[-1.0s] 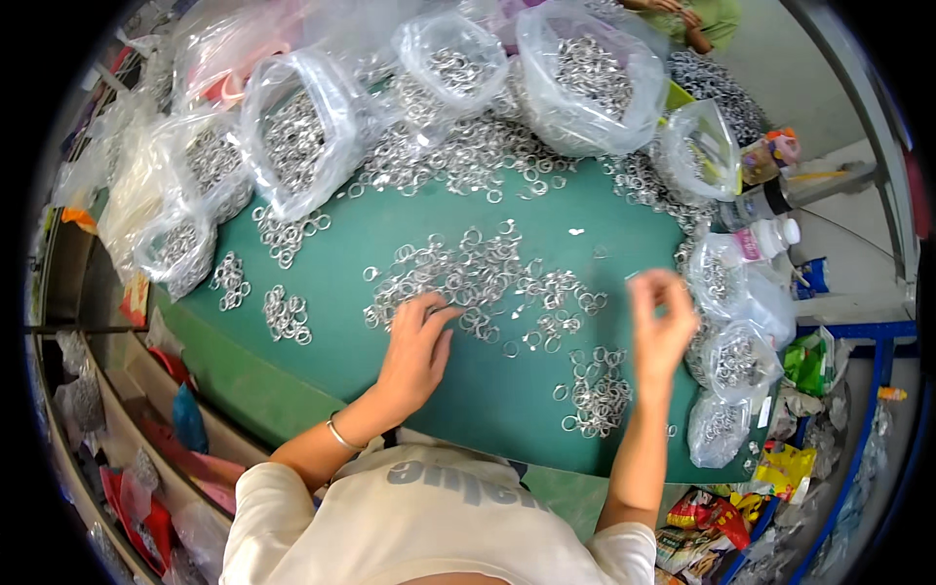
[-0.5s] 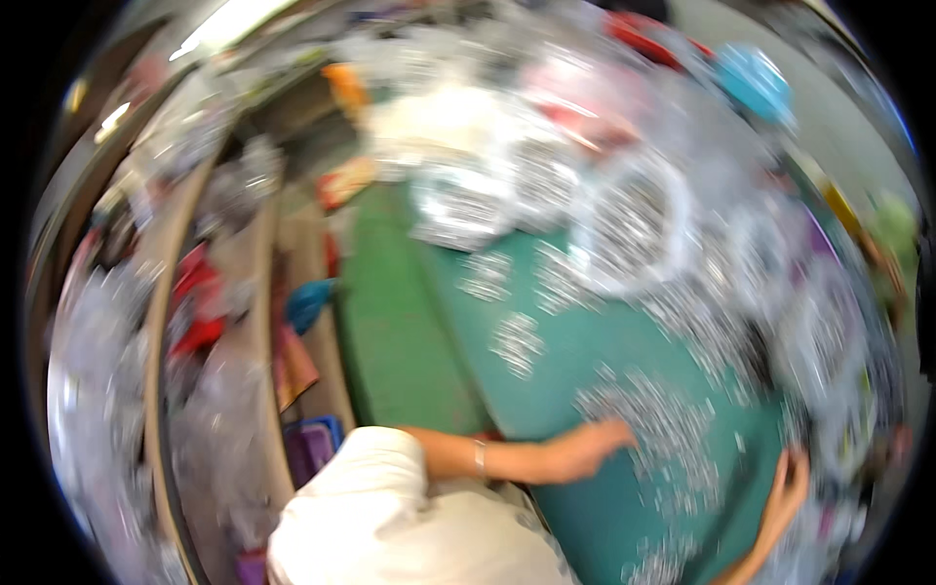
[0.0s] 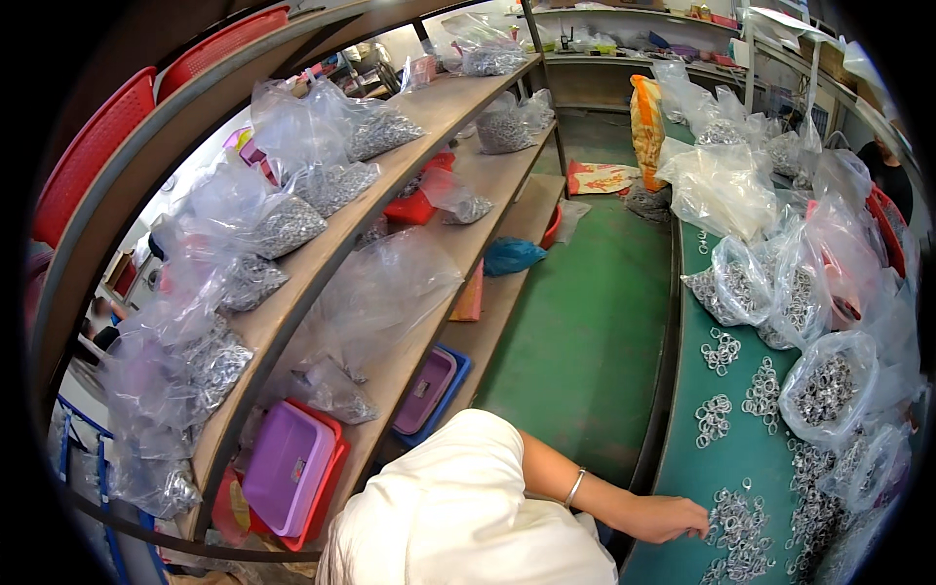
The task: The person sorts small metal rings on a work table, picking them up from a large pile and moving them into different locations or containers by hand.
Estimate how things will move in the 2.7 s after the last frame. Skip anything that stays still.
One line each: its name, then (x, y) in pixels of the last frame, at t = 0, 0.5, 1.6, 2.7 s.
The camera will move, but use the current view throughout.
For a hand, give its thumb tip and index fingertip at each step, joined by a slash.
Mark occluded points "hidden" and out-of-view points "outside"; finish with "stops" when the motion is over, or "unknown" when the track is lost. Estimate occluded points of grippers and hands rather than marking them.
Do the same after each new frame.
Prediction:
left hand: (676, 533)/(694, 537) (666, 535)/(683, 542) (717, 393)/(731, 395) (701, 445)/(729, 417)
right hand: (739, 559)/(753, 550) (693, 541)/(708, 526) outside (680, 525)/(699, 509)

